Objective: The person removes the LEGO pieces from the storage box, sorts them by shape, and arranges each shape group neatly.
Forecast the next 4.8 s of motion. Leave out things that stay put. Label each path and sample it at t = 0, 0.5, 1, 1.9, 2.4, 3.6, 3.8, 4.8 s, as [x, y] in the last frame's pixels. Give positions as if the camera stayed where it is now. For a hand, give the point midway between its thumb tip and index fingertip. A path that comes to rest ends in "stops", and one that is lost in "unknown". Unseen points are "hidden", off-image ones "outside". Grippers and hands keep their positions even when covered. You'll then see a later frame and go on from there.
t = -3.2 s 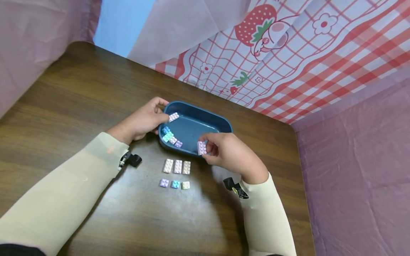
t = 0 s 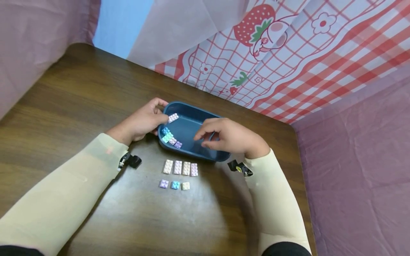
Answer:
purple square LEGO brick: [178, 145] [178, 145] [178, 145] [177, 144] [178, 141] [188, 138] [193, 138] [201, 173]
right hand: [202, 144] [189, 136] [184, 145] [180, 144] [182, 142] [192, 139] [197, 140] [204, 175]

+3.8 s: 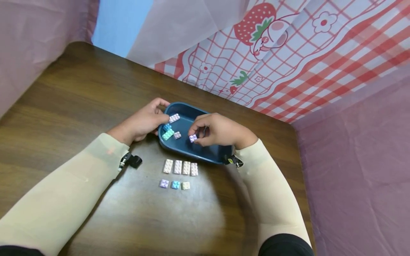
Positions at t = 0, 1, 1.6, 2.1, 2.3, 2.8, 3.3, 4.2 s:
purple square LEGO brick: [193, 138] [201, 173] [198, 184] stops
right hand: [197, 140] [205, 175] [201, 185] [199, 187] [199, 187] [201, 184] [207, 171] [200, 138]

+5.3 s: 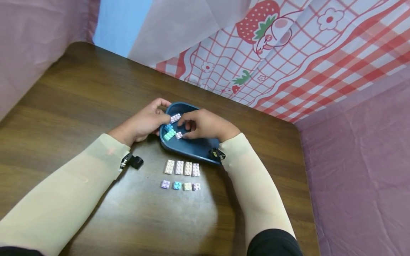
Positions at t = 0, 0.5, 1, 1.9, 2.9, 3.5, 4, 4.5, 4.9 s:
pale pink square LEGO brick: [179, 135] [179, 135] [179, 135] [184, 133] [201, 135] [206, 159] [209, 177] [206, 185] [205, 186]
right hand: [185, 131] [183, 135] [184, 136] [189, 134] [206, 138] [212, 162] [214, 181] [211, 187] [209, 188]

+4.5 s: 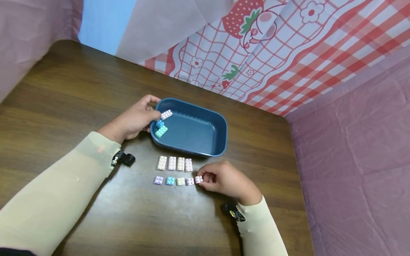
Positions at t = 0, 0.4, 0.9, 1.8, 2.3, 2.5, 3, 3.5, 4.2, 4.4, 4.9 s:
right hand: [203, 181] [202, 183] [202, 183] [203, 181] [211, 169] [210, 160] [198, 132] [185, 115] [173, 115] stops

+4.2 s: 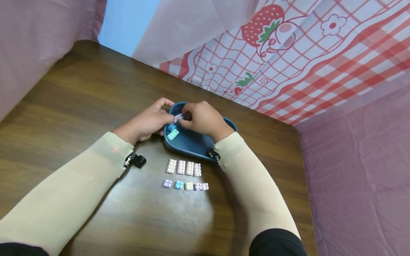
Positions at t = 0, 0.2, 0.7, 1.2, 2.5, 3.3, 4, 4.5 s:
pale pink rectangular LEGO brick: [178, 117] [178, 117] [178, 117] [179, 117] [177, 125] [183, 120] [199, 126] [209, 146]
right hand: [185, 119] [183, 120] [182, 119] [182, 119] [180, 125] [187, 120] [203, 127] [212, 148]

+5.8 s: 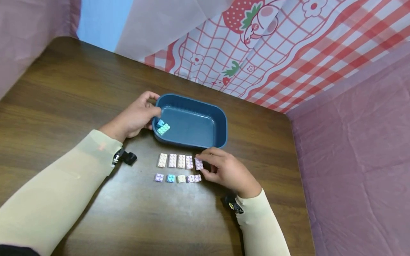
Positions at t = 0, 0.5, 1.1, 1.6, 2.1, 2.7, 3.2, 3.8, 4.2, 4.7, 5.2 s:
right hand: [203, 164] [201, 163] [200, 162] [201, 162] [205, 163] [208, 146] [191, 117] [172, 119] [167, 129] stops

